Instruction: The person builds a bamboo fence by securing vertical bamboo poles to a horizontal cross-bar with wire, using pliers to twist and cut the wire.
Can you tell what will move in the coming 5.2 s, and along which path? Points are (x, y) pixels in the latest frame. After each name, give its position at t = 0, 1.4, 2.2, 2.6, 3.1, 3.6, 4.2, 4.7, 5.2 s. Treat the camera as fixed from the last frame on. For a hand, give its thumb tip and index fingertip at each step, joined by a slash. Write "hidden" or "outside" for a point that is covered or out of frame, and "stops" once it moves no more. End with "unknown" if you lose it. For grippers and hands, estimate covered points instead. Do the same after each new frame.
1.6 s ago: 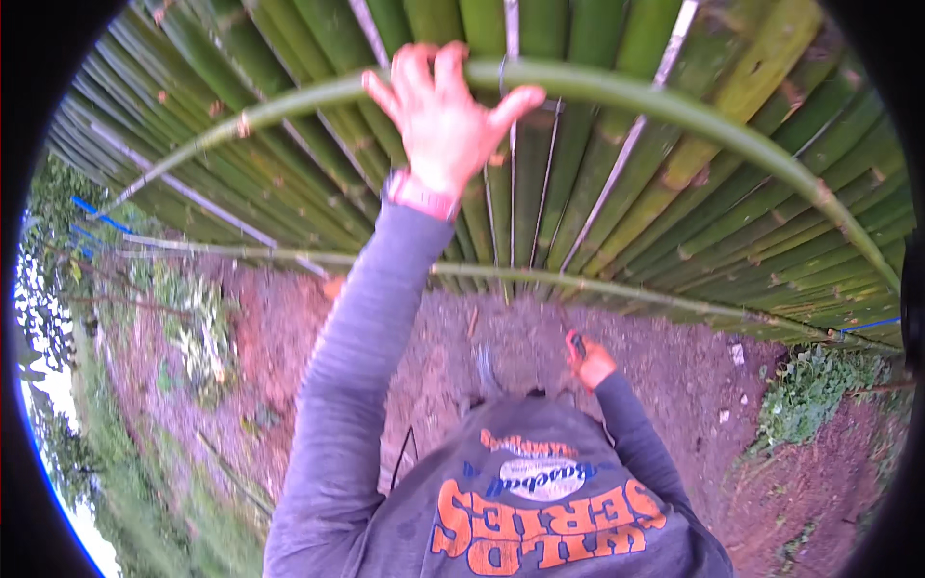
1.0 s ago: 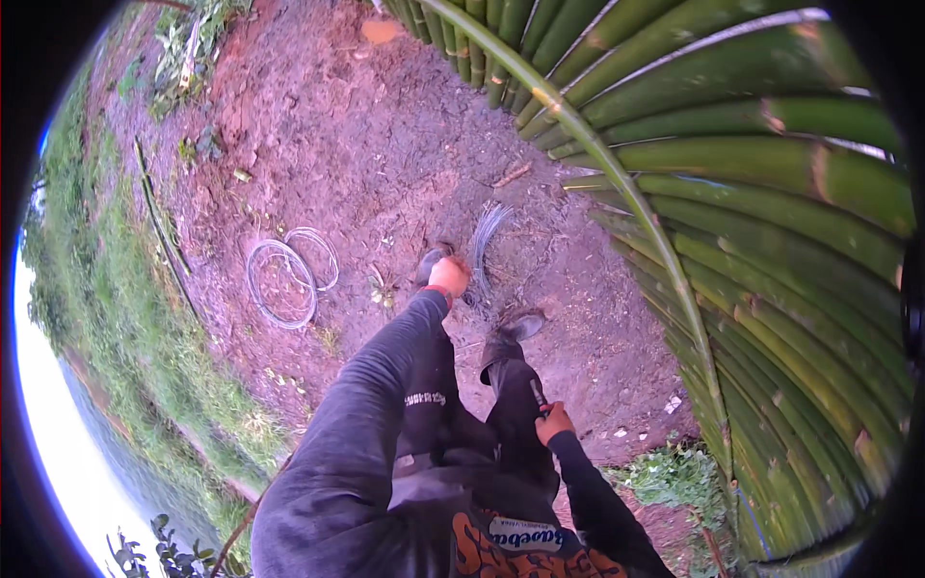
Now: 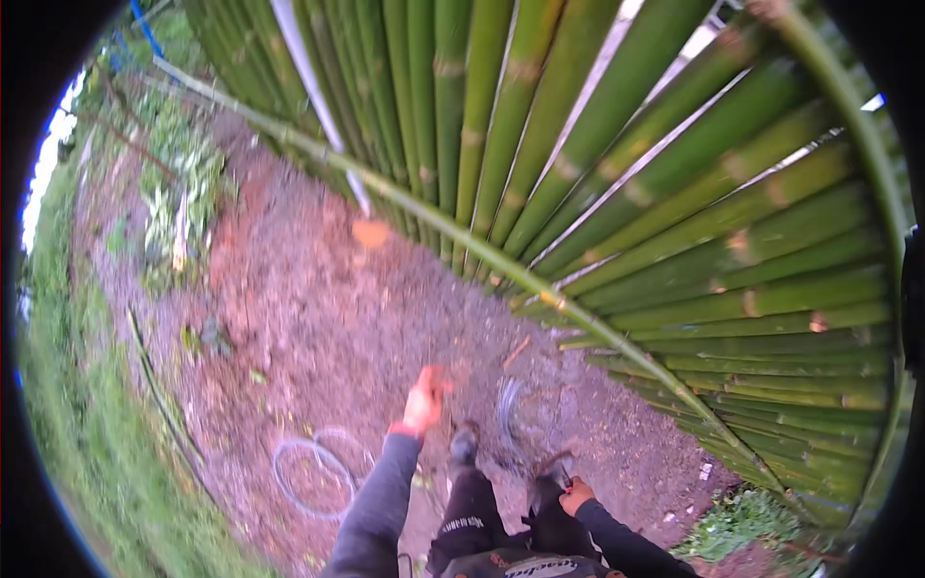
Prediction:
red and black pliers: (564, 481) (660, 314) (695, 564) (833, 535) (862, 326) (833, 169) (542, 387) (532, 401) (545, 394)
short piece of tie wire: hidden (617, 183) (820, 417) hidden (884, 163) (829, 80) (806, 32) hidden hidden
left hand: (440, 383)/(441, 367) (547, 145)/(556, 148) (716, 117)/(754, 95) (667, 215)/(677, 204) (770, 213)/(763, 189) (824, 85)/(815, 82) unknown
right hand: (562, 487)/(568, 478) (630, 308)/(629, 287) (677, 547)/(692, 510) (845, 491)/(854, 458) (850, 290)/(856, 275) (828, 147)/(814, 155) (518, 385)/(538, 345) (483, 429)/(537, 362) (500, 423)/(549, 359)

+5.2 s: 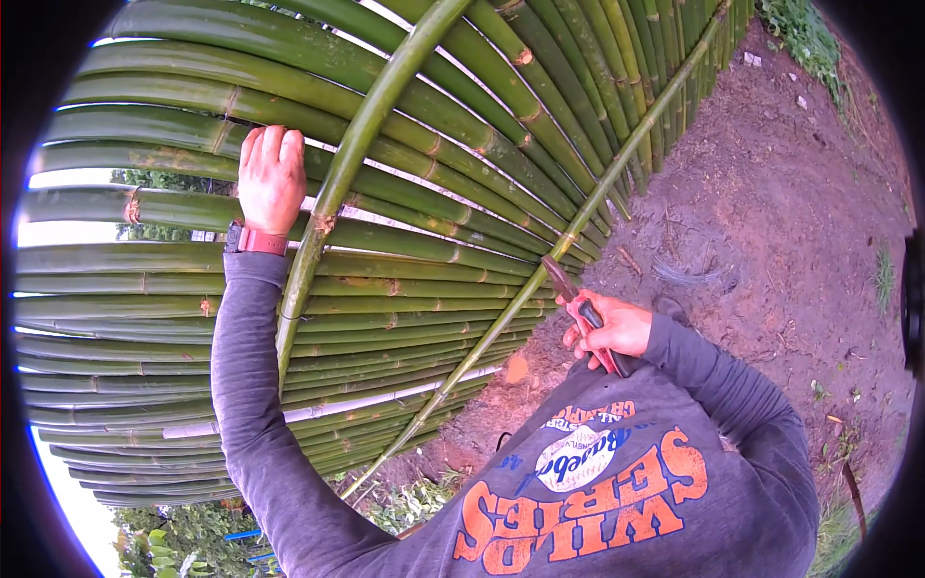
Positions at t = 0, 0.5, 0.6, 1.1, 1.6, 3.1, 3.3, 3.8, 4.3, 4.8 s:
red and black pliers: (580, 306) (580, 298) (578, 298) (570, 299) (568, 300) (530, 226) (426, 142) (423, 176) (493, 179) (577, 222)
short piece of tie wire: hidden hidden hidden (230, 118) (228, 121) (186, 153) (173, 174) (253, 198) (262, 145) (267, 103)
left hand: (296, 140)/(296, 132) (294, 125)/(292, 124) (294, 125)/(294, 123) (271, 118)/(266, 125) (272, 123)/(266, 126) (178, 256)/(170, 259) (127, 354)/(114, 371) (317, 365)/(294, 367) (249, 230)/(243, 246) (217, 158)/(213, 172)
right hand: (586, 342)/(562, 299) (584, 334)/(561, 293) (583, 334)/(560, 293) (582, 337)/(555, 295) (579, 338)/(553, 297) (526, 257)/(510, 230) (405, 186)/(411, 157) (408, 208)/(397, 197) (481, 186)/(472, 191) (566, 222)/(562, 226)

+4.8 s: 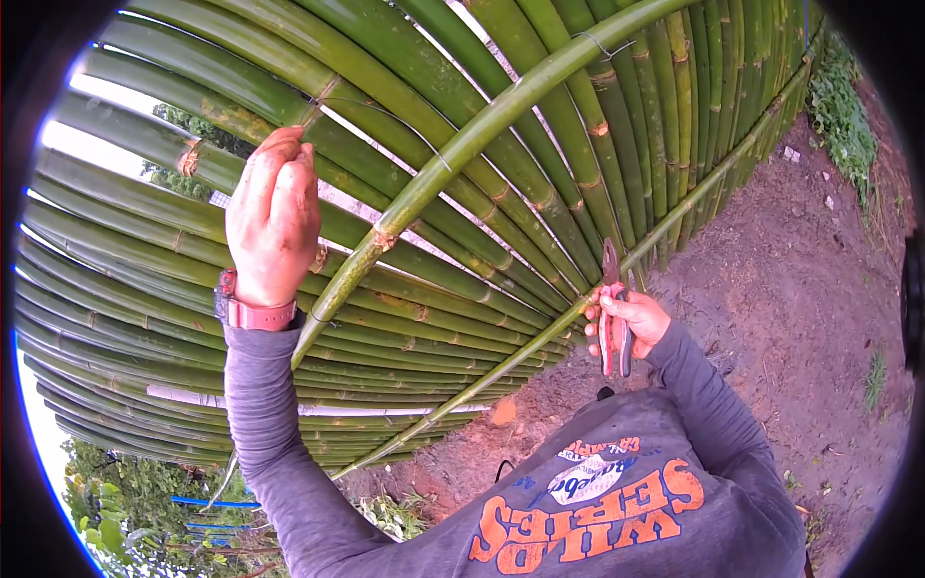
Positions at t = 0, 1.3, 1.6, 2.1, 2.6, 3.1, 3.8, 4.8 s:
red and black pliers: (613, 295) (615, 311) (616, 317) (614, 325) (615, 328) (624, 334) (621, 332) (627, 338)
short piece of tie wire: (379, 108) (324, 111) (361, 126) (349, 113) (335, 97) (362, 145) (396, 149) (405, 162)
left hand: (309, 145)/(303, 159) (371, 137)/(376, 132) (378, 150)/(387, 145) (364, 170)/(403, 143) (348, 143)/(388, 115) (385, 199)/(408, 173) (384, 134)/(402, 125) (405, 177)/(424, 169)
right hand: (604, 293)/(598, 295) (600, 318)/(596, 318) (604, 325)/(601, 324) (600, 332)/(598, 329) (601, 337)/(599, 331) (608, 343)/(607, 336) (606, 343)/(603, 338) (613, 348)/(608, 341)

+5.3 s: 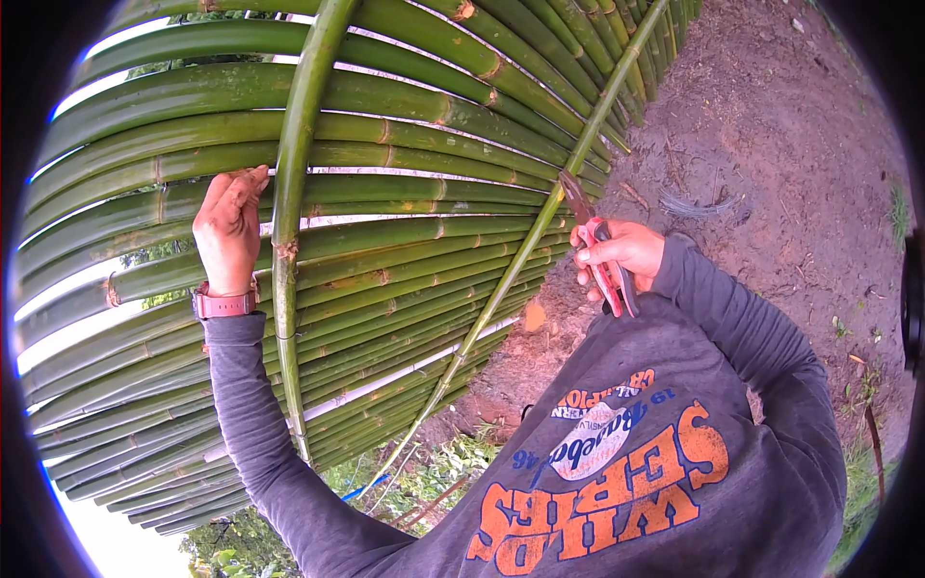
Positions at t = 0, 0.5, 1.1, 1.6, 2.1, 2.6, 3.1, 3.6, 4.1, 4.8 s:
red and black pliers: (594, 233) (584, 231) (580, 231) (580, 239) (584, 232) (593, 227) (474, 207) (453, 198) (422, 216) (425, 202)
short piece of tie wire: (270, 175) (271, 174) (244, 173) (219, 186) (239, 182) (263, 175) (335, 176) (328, 180) (320, 191) (298, 186)
left hand: (258, 179)/(265, 163) (256, 180)/(264, 164) (247, 191)/(250, 176) (231, 225)/(240, 187) (220, 198)/(233, 165) (232, 184)/(227, 171) (236, 182)/(229, 178) (242, 181)/(234, 177) (298, 200)/(287, 203) (316, 190)/(323, 184)
right hand: (578, 253)/(575, 243) (569, 251)/(566, 243) (565, 251)/(562, 241) (567, 257)/(564, 249) (572, 251)/(569, 246) (578, 246)/(572, 239) (480, 231)/(469, 220) (455, 216)/(453, 207) (432, 238)/(413, 230) (437, 217)/(419, 213)

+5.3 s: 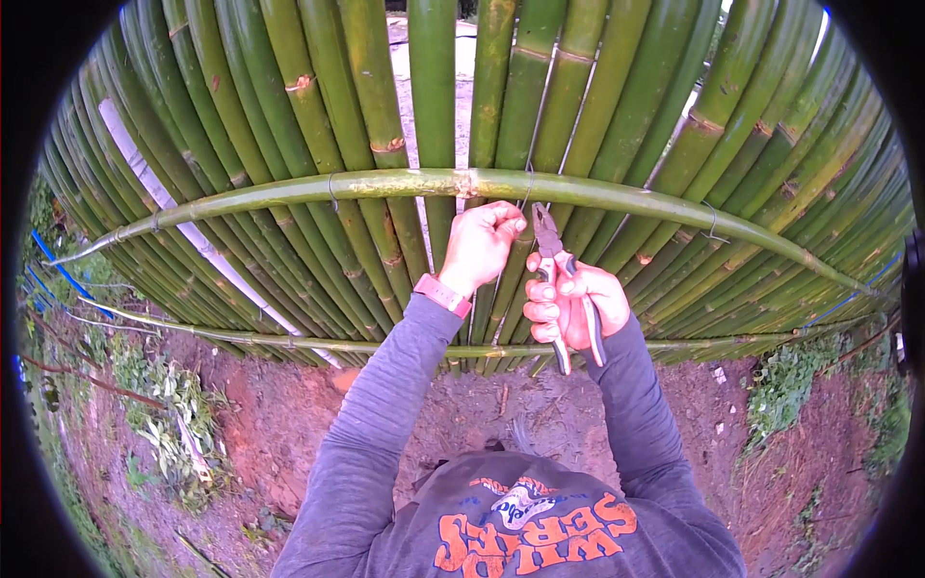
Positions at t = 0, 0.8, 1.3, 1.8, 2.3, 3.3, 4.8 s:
red and black pliers: (555, 264) (566, 263) (559, 280) (526, 296) (527, 260) (545, 255) (541, 300)
short piece of tie wire: (528, 188) (533, 182) (533, 188) (528, 186) (547, 187) (521, 194) (553, 188)
left hand: (517, 219)/(519, 217) (577, 208)/(583, 207) (562, 233)/(585, 227) (533, 250)/(535, 260) (542, 225)/(534, 236) (437, 197)/(434, 187) (480, 193)/(486, 159)
right hand: (569, 281)/(537, 260) (551, 288)/(563, 277) (567, 310)/(577, 286) (536, 332)/(506, 300) (545, 308)/(526, 285) (554, 296)/(551, 275) (555, 350)/(525, 325)

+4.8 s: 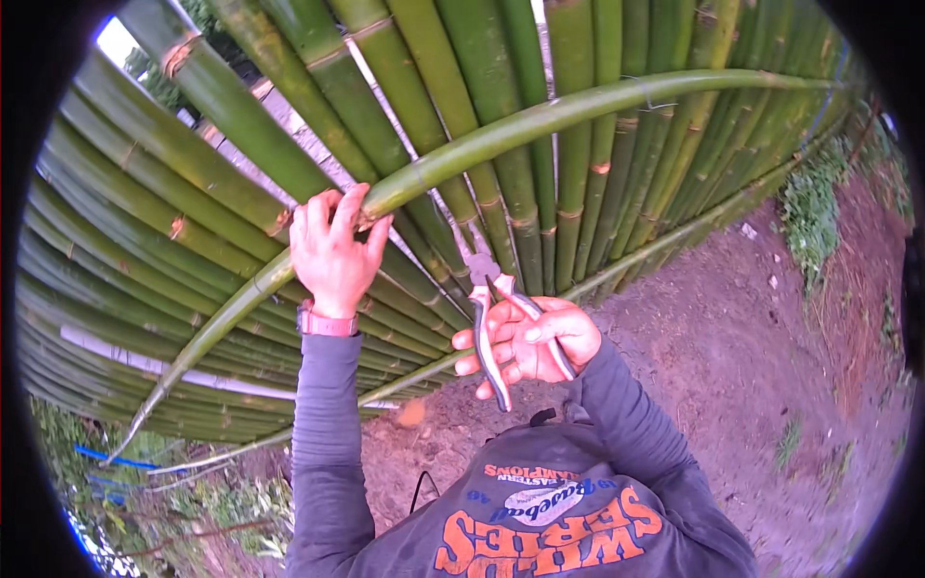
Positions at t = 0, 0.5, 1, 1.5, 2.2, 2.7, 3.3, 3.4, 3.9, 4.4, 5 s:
red and black pliers: (490, 286) (452, 251) (450, 256) (487, 188) (471, 251) (461, 252) (477, 185) (478, 185) (476, 259) (467, 251) (469, 250)
short piece of tie wire: (425, 179) (425, 179) (411, 186) (421, 178) (418, 183) (412, 188) (426, 168) (423, 169) (413, 185) stops
right hand: (532, 328)/(488, 320) (494, 287)/(456, 285) (474, 295)/(466, 284) (536, 209)/(515, 175) (518, 279)/(470, 271) (494, 285)/(466, 270) (534, 201)/(522, 166) (533, 203)/(532, 173) (520, 286)/(477, 280) (509, 277)/(458, 264) (503, 281)/(460, 260)

